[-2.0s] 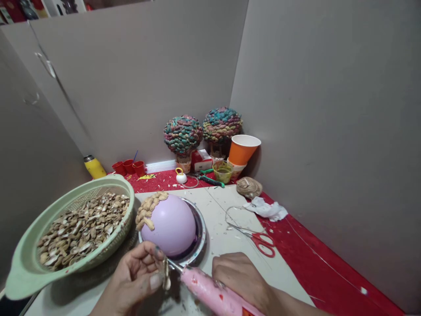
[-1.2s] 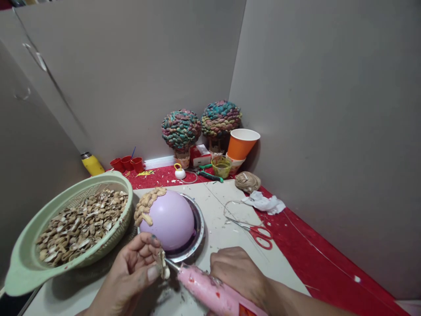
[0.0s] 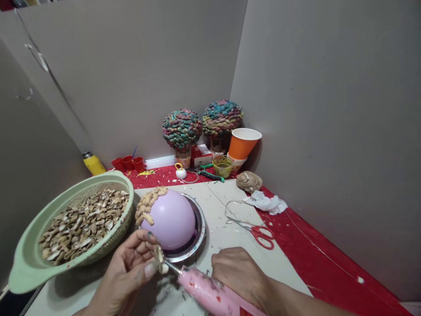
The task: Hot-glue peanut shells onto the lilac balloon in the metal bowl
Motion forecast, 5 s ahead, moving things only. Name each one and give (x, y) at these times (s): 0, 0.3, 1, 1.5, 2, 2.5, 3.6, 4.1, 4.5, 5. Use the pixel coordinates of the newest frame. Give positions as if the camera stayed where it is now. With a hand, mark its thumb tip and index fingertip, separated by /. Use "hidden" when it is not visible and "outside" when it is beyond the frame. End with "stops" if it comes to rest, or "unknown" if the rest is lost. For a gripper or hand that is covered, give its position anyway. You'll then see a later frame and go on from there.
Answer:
right hand: (206, 294)/(221, 296) (208, 298)/(224, 297) (209, 302)/(224, 299) (209, 299)/(226, 301) outside/(223, 300) outside/(215, 299) outside/(222, 303) outside/(222, 303) outside/(222, 304) outside/(222, 303)

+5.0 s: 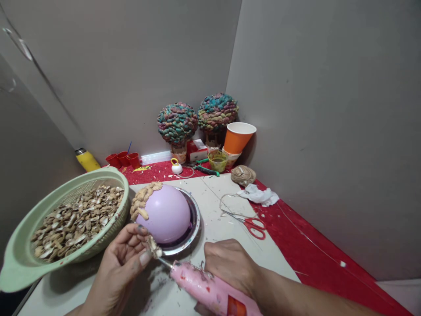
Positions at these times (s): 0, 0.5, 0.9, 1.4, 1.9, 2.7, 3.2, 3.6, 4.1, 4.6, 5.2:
pink hot glue gun: (208, 290) (208, 289) (208, 286) (212, 280) (223, 217) (221, 224) stops
peanut shell: (154, 247) (153, 246) (152, 245) (145, 247) (113, 235) (115, 231) (142, 235) hidden hidden hidden (155, 223)
left hand: (150, 249)/(145, 234) (148, 248)/(144, 232) (148, 247)/(144, 231) (139, 249)/(135, 230) (101, 240)/(91, 219) (110, 242)/(97, 230) (130, 254)/(137, 245) unknown
right hand: (192, 310)/(215, 291) (198, 309)/(216, 290) (190, 303)/(216, 288) (198, 289)/(213, 277) (227, 220)/(230, 217) (148, 181)/(147, 181) (147, 189)/(145, 193) (148, 190)/(146, 193) (150, 189)/(147, 192) (150, 189)/(147, 191) (155, 186)/(150, 190)

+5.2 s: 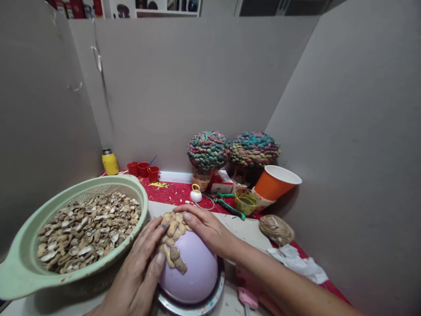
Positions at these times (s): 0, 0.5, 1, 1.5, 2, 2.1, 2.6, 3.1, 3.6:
left hand: (160, 254)/(168, 226) (160, 253)/(168, 228) (161, 256)/(170, 233) stops
right hand: (183, 214)/(173, 214) (183, 268)/(172, 262) (181, 259)/(173, 259) (199, 260)/(183, 257) (197, 278)/(186, 273) (196, 276)/(186, 273) (196, 271)/(186, 268) (187, 269)/(181, 258) (184, 266)/(177, 255)

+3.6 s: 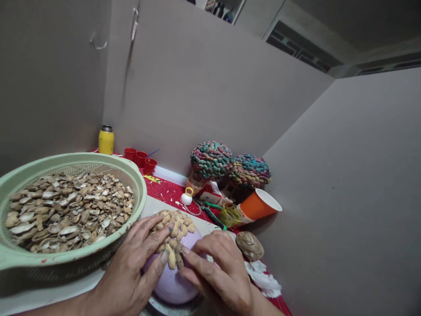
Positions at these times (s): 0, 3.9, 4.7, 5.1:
left hand: (160, 250)/(174, 228) outside (153, 277)/(149, 237) (155, 265)/(146, 229)
right hand: (188, 266)/(183, 253) outside outside/(222, 312) (211, 232)/(200, 208)

